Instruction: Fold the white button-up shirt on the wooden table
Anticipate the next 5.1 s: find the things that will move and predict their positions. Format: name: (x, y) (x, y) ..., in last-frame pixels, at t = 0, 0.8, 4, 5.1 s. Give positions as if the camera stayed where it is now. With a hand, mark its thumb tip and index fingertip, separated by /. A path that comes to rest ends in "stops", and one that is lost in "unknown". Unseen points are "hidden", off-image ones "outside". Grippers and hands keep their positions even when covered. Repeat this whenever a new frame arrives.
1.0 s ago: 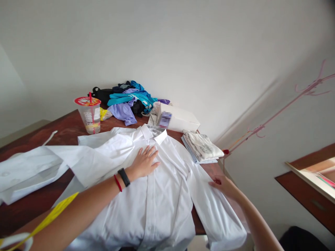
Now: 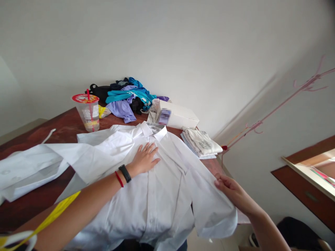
right hand: (213, 182)/(218, 189) (236, 144)/(237, 147) (190, 193)/(189, 193) (188, 228)/(183, 238)

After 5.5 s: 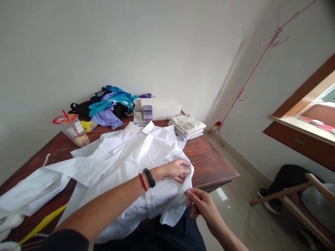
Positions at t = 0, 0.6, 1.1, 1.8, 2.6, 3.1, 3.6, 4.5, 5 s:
white button-up shirt: (144, 166) (149, 185) (148, 178) (148, 179) (148, 174) (146, 173) (146, 173) (149, 174) (144, 175)
left hand: (193, 174)/(191, 167) (189, 162)/(191, 163) (181, 151)/(184, 154) (182, 141)/(185, 143) (152, 146)/(152, 138) (131, 152)/(133, 148) (123, 149)/(125, 145) unknown
right hand: (185, 190)/(183, 197) (194, 193)/(202, 202) (203, 197)/(206, 206) (201, 211)/(205, 217) (184, 170)/(182, 171) (176, 151)/(169, 144) (182, 150)/(177, 150) (186, 145)/(185, 144) (186, 147)/(182, 146)

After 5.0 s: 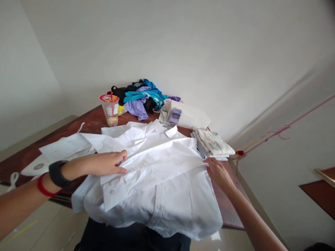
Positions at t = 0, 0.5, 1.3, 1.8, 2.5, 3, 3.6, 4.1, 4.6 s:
white button-up shirt: (159, 177) (156, 176) (157, 166) (155, 159) (158, 170) (160, 168) stops
left hand: (125, 170)/(122, 167) (125, 160)/(130, 149) (99, 117)/(95, 114) (115, 163)/(114, 157) (114, 147)/(113, 147) (146, 127)/(148, 125) (140, 121)/(138, 120) (153, 121)/(152, 117) (159, 125)/(154, 121)
right hand: (207, 166)/(202, 163) (168, 161)/(166, 151) (129, 207)/(117, 180) (135, 180)/(131, 169) (138, 175)/(132, 164) (140, 175)/(135, 163) stops

